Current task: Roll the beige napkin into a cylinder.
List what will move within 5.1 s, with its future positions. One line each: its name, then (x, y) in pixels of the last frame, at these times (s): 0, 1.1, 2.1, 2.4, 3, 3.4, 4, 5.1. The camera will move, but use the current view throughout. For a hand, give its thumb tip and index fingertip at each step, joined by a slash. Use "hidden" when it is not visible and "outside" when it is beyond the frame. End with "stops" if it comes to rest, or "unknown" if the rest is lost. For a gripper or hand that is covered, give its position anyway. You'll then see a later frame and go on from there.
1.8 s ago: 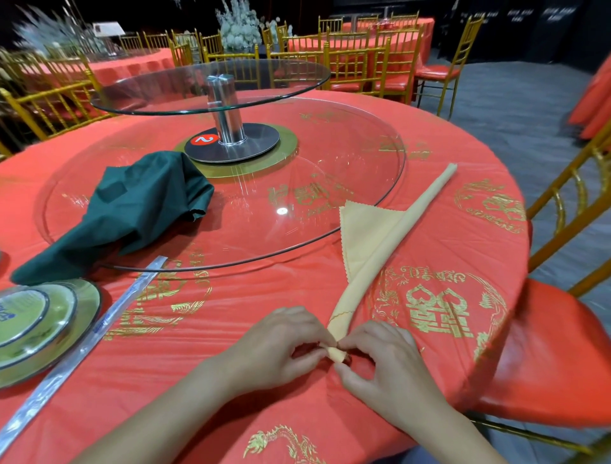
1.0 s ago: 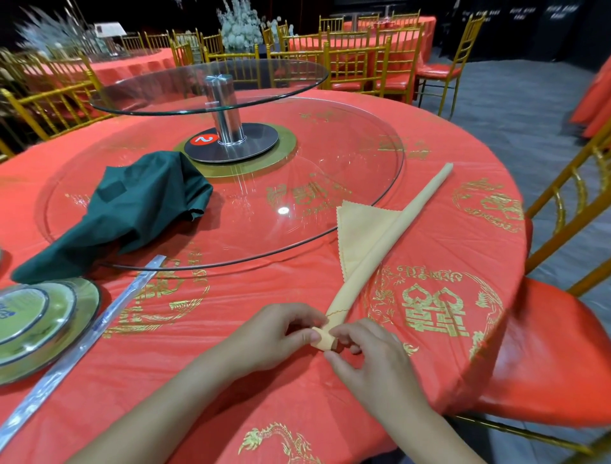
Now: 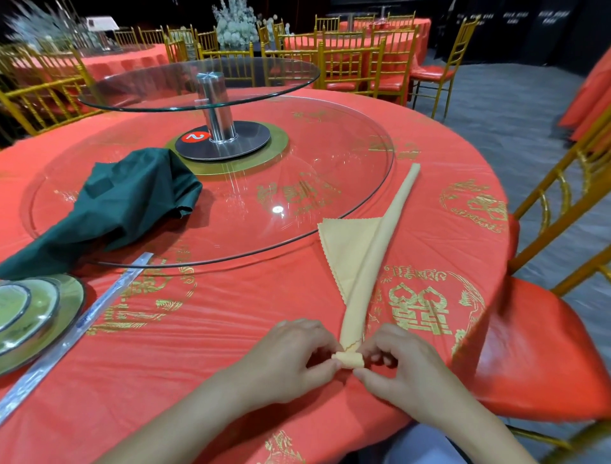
beige cloth napkin: (369, 265) (378, 256) (381, 264) (383, 269) (385, 267) (387, 278) (391, 289) (394, 301)
left hand: (342, 363)/(345, 355) (354, 330)/(360, 320) (374, 354)/(380, 332) (380, 350)/(378, 337) (384, 348)/(387, 319) (391, 352)/(393, 328) (395, 336)/(382, 342) (410, 361)/(404, 335)
right hand: (355, 375)/(356, 368) (369, 351)/(364, 328) (388, 357)/(379, 340) (394, 355)/(387, 334) (387, 332)/(382, 314) (403, 362)/(399, 332) (408, 365)/(403, 330) (423, 371)/(411, 333)

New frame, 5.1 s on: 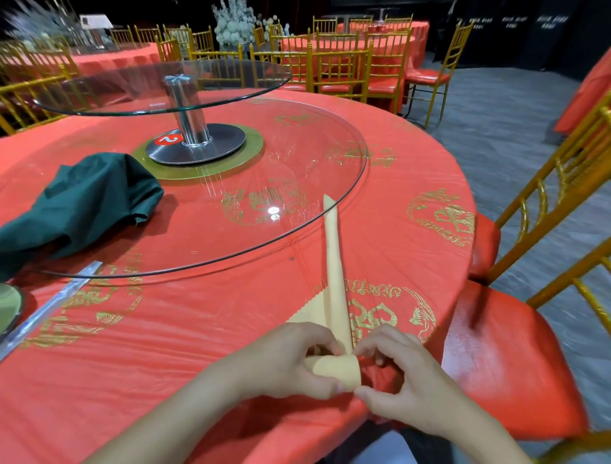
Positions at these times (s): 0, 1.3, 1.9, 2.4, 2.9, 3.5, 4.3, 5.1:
beige cloth napkin: (334, 320) (338, 318) (340, 311) (339, 325) (334, 351) (344, 323) (340, 295) (345, 268)
left hand: (342, 386)/(344, 356) (341, 342)/(330, 336) (341, 349)/(339, 316) (340, 343)/(340, 325) (346, 342)/(341, 344) (345, 351)/(341, 315) (342, 318)/(335, 287) (346, 285)/(340, 259)
right hand: (355, 397)/(347, 356) (356, 366)/(342, 331) (353, 349)/(340, 309) (354, 358)/(347, 325) (357, 373)/(348, 333) (349, 322)/(344, 307) (348, 300)/(344, 287) (352, 272)/(349, 260)

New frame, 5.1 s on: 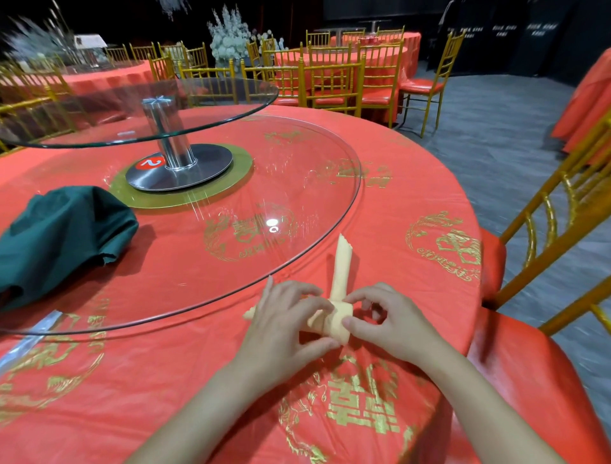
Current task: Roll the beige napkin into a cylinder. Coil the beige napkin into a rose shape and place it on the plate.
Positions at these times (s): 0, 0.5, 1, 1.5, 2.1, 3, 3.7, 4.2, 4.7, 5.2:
beige cloth napkin: (336, 318) (332, 304) (330, 348) (325, 383) (316, 406) (325, 362) (318, 332) (316, 322) (293, 329) (205, 383)
left hand: (337, 340)/(331, 306) (330, 320)/(333, 282) (329, 368)/(329, 326) (325, 405)/(324, 362) (326, 392)/(320, 385) (326, 390)/(323, 344) (313, 321)/(309, 301) (322, 341)/(314, 303) (287, 340)/(271, 315) (198, 334)/(230, 333)
right hand: (344, 324)/(341, 305) (338, 332)/(337, 289) (337, 378)/(334, 337) (336, 401)/(327, 369) (333, 391)/(329, 375) (319, 332)/(320, 339) (318, 308)/(309, 305) (323, 294)/(307, 301) (305, 292)/(291, 305) (221, 336)/(219, 316)

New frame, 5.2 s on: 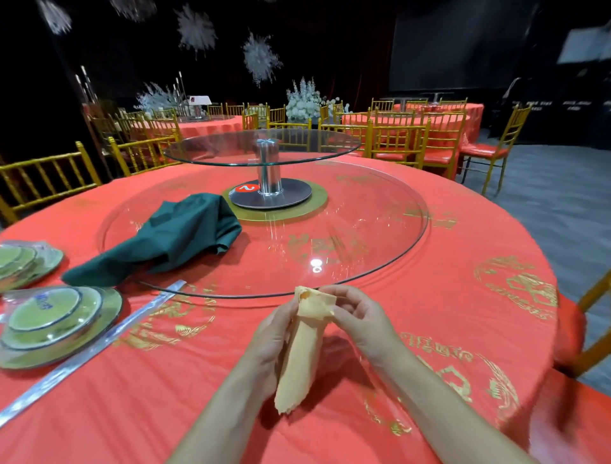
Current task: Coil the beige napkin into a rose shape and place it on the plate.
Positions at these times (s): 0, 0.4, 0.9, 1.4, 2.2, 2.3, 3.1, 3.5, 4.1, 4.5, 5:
beige cloth napkin: (304, 344) (294, 334) (320, 342) (315, 350) (321, 349) (326, 347) (323, 354) (323, 356) (319, 351) (320, 355) (322, 355)
left hand: (308, 301)/(323, 313) (288, 292)/(283, 293) (307, 316)/(302, 304) (291, 306)/(292, 317) (291, 302)/(307, 307) (281, 295)/(306, 307) (291, 316)/(287, 318) (292, 316)/(289, 317) (300, 318)/(294, 312) (294, 313)/(293, 317) (291, 313)/(293, 316)
right hand: (320, 310)/(319, 295) (290, 302)/(298, 284) (308, 306)/(313, 284) (300, 312)/(307, 285) (305, 309)/(306, 313) (307, 308)/(308, 310) (303, 312)/(302, 309) (305, 318)/(301, 304) (306, 310)/(304, 298) (311, 315)/(300, 303) (304, 316)/(300, 306)

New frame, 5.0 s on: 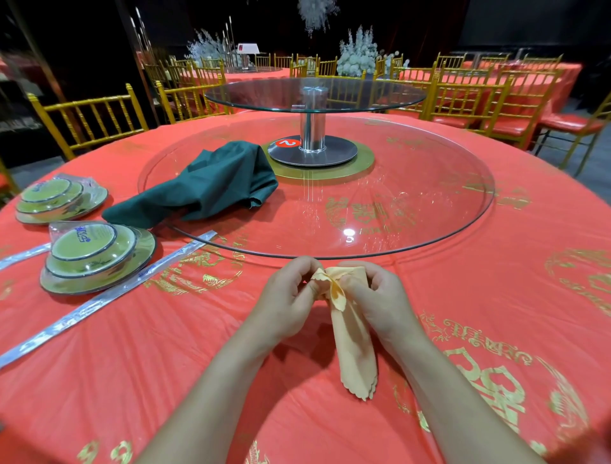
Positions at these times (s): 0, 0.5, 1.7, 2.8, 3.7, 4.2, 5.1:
beige cloth napkin: (351, 329) (349, 325) (351, 325) (329, 332) (339, 329) (341, 326) (343, 334)
left hand: (323, 279)/(324, 283) (329, 288)/(323, 283) (334, 283)/(335, 279) (308, 282)/(316, 273) (318, 280)/(328, 270) (318, 277)/(323, 264) (328, 281)/(335, 269)
right hand: (337, 285)/(332, 273) (332, 276)/(337, 265) (338, 285)/(343, 269) (319, 292)/(323, 268) (331, 289)/(332, 279) stops

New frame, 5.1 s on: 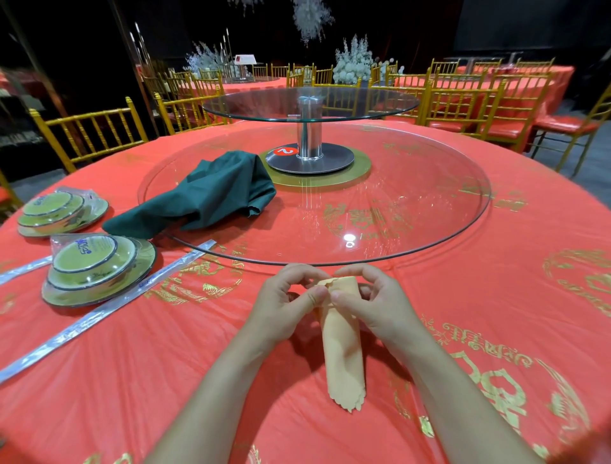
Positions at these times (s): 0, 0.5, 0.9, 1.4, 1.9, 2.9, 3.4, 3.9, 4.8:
beige cloth napkin: (342, 341) (351, 292) (354, 295) (345, 309) (342, 317) (363, 291) (364, 292) (364, 296) (373, 302)
left hand: (326, 288)/(332, 276) (360, 338)/(343, 257) (365, 337)/(350, 304) (348, 288)/(330, 262) (346, 258)/(349, 275) (331, 254)/(334, 264) (349, 261)/(346, 268) (325, 274)/(324, 277) (332, 288)/(341, 289)
right hand: (330, 296)/(333, 279) (349, 255)/(336, 286) (370, 270)/(370, 318) (363, 246)/(362, 272) (348, 271)/(345, 272) (363, 242)/(385, 263) (364, 256)/(371, 263) (400, 283)/(386, 287) (402, 272)/(398, 293)

